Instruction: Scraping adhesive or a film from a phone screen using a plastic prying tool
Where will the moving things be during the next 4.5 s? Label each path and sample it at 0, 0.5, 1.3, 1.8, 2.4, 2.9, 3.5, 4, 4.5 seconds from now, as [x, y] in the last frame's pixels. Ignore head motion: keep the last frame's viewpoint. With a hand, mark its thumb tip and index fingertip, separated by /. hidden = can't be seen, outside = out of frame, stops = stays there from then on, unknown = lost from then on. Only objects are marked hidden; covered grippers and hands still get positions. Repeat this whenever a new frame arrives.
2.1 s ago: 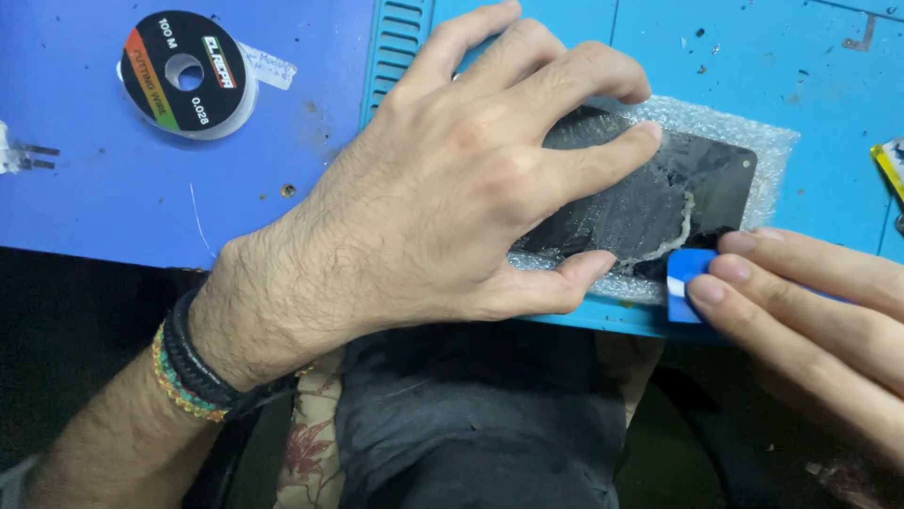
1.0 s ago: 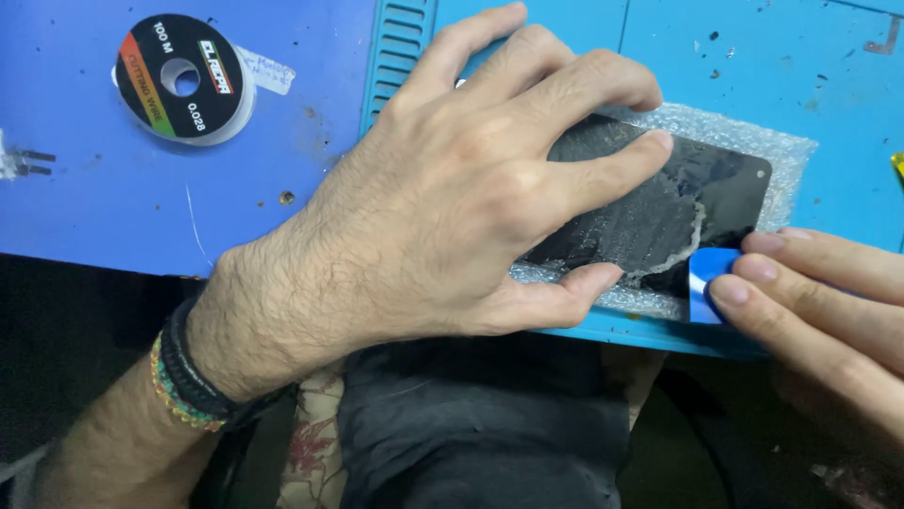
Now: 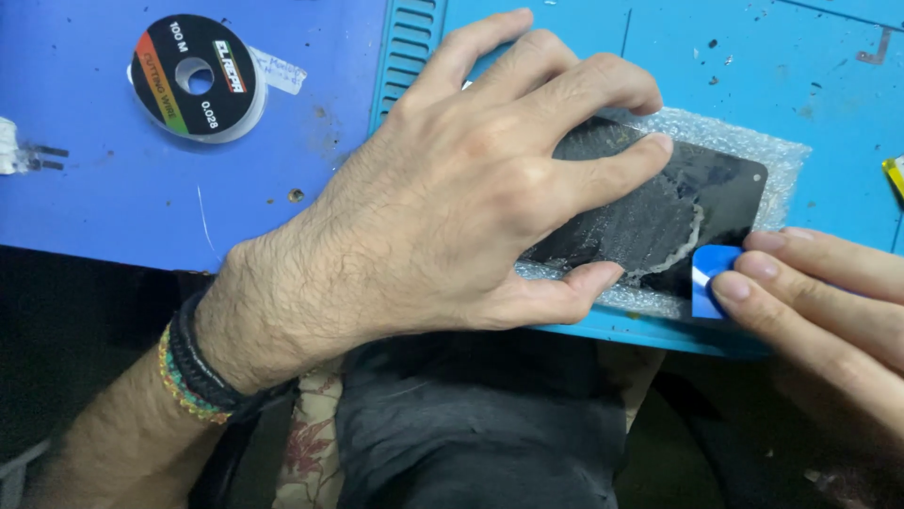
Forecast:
blue plastic pry card: [713, 274] [693, 275] [702, 272] [701, 279] [708, 277] [700, 274] [702, 269] stops
right hand: [785, 377]/[726, 281] [771, 372]/[713, 278] [771, 369]/[720, 274] [766, 354]/[723, 279] [764, 357]/[727, 274] [776, 357]/[739, 271] [799, 362]/[733, 278] [781, 367]/[729, 269] [780, 366]/[723, 270]

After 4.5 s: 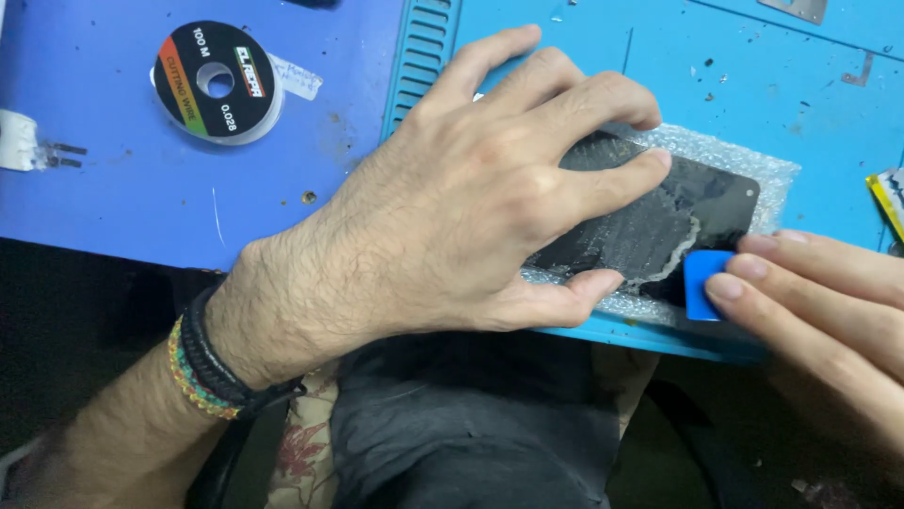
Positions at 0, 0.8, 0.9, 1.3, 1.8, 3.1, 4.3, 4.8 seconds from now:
right hand: [775, 371]/[721, 278] [765, 361]/[712, 274] [768, 367]/[715, 280] [768, 373]/[718, 283] [772, 355]/[721, 273] [779, 358]/[729, 268] [769, 344]/[724, 262] [776, 341]/[730, 258]

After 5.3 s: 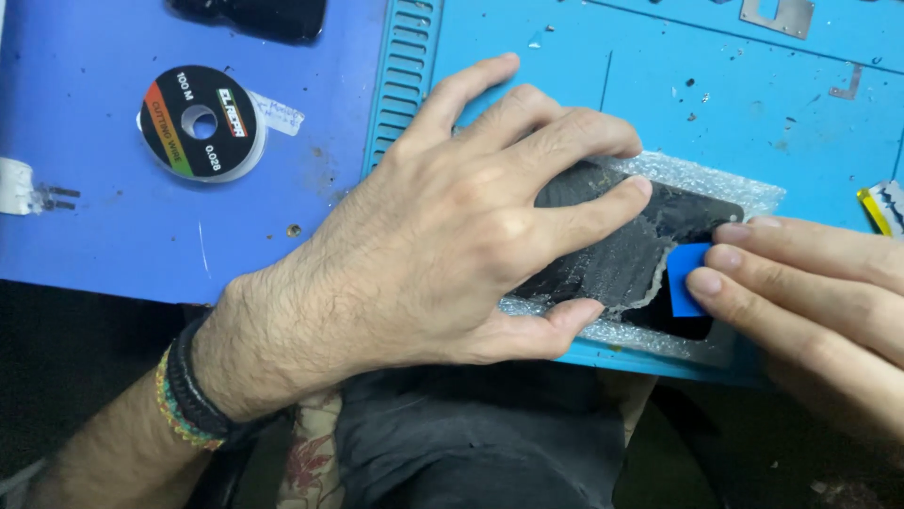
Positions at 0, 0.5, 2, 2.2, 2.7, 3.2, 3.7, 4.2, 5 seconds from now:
right hand: [780, 357]/[715, 271] [777, 361]/[708, 276] [784, 328]/[716, 263] [781, 325]/[729, 269] [795, 334]/[717, 267] [777, 333]/[728, 273] [781, 329]/[723, 270] [789, 332]/[710, 265] [796, 339]/[739, 265]

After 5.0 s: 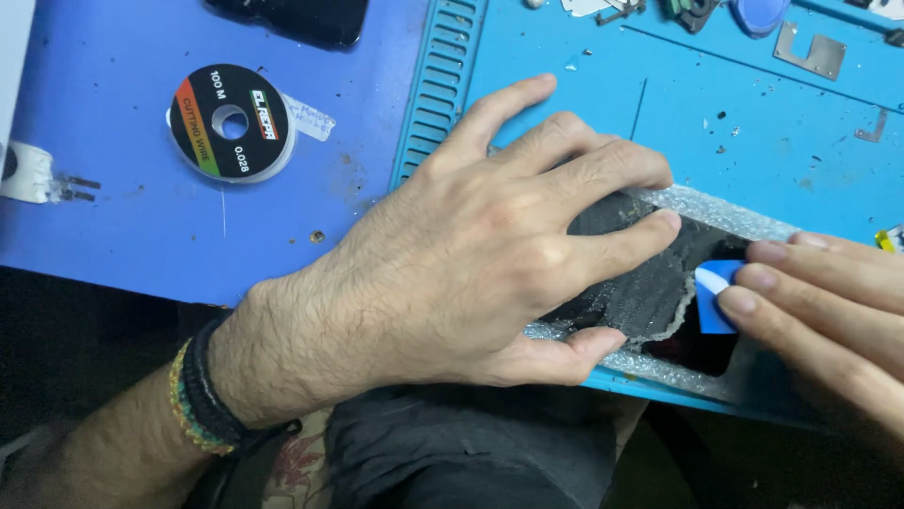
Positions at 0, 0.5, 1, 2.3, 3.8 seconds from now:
blue plastic pry card: [718, 290] [891, 287] [812, 301] [779, 327] [769, 318]
left hand: [610, 342]/[658, 227] [619, 337]/[670, 228] [616, 337]/[675, 219] [613, 340]/[675, 228] [617, 341]/[674, 229]
right hand: [808, 370]/[757, 294] outside/[889, 255] [759, 276]/[777, 223] [744, 278]/[765, 240] [734, 274]/[751, 240]

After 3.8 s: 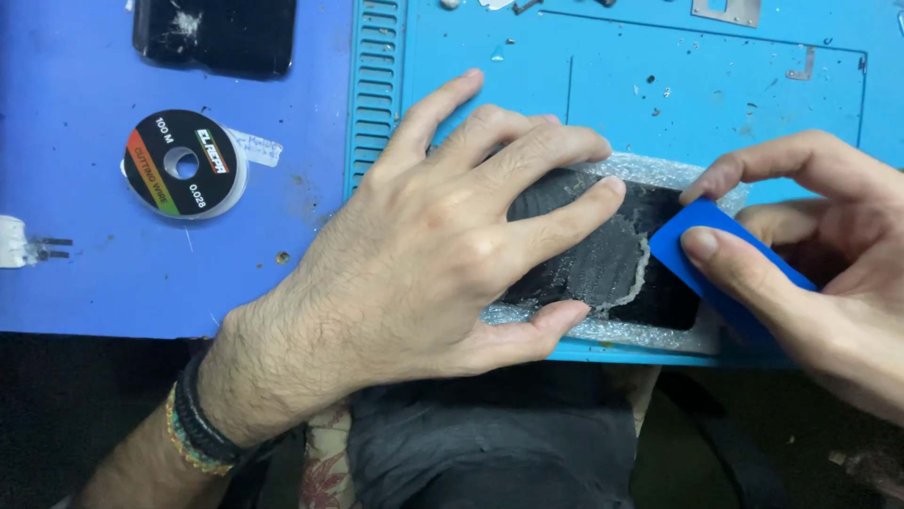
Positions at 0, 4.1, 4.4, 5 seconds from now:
blue plastic pry card: [727, 266] hidden [745, 213] [739, 214]
left hand: [579, 311]/[607, 194] [568, 296]/[585, 180] [569, 297]/[589, 183] [567, 301]/[587, 188]

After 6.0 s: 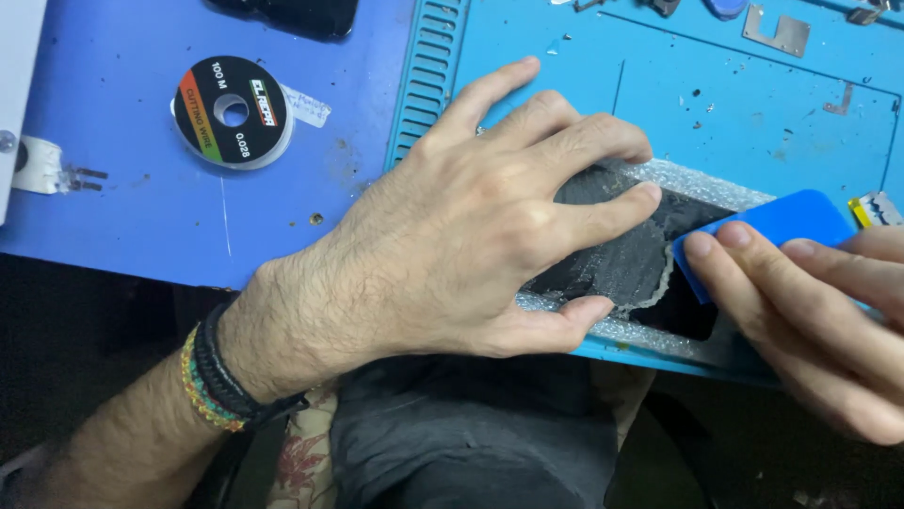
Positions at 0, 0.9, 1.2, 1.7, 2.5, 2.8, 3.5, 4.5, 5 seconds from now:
blue plastic pry card: [767, 235] [765, 231] [767, 236] [770, 232] [767, 253] [767, 260] [753, 257] [749, 257] [774, 257]
left hand: [606, 310]/[643, 202] [607, 309]/[640, 200] [605, 310]/[643, 201] [606, 313]/[643, 204] [603, 311]/[648, 201] [606, 311]/[652, 198] [611, 313]/[661, 197] stops
right hand: [804, 272]/[706, 259] [801, 272]/[695, 252] [807, 286]/[704, 259] [798, 305]/[738, 260] [731, 228]/[724, 180] [725, 221]/[711, 182] [719, 216]/[694, 185] [724, 212]/[698, 184] [745, 215]/[719, 188]

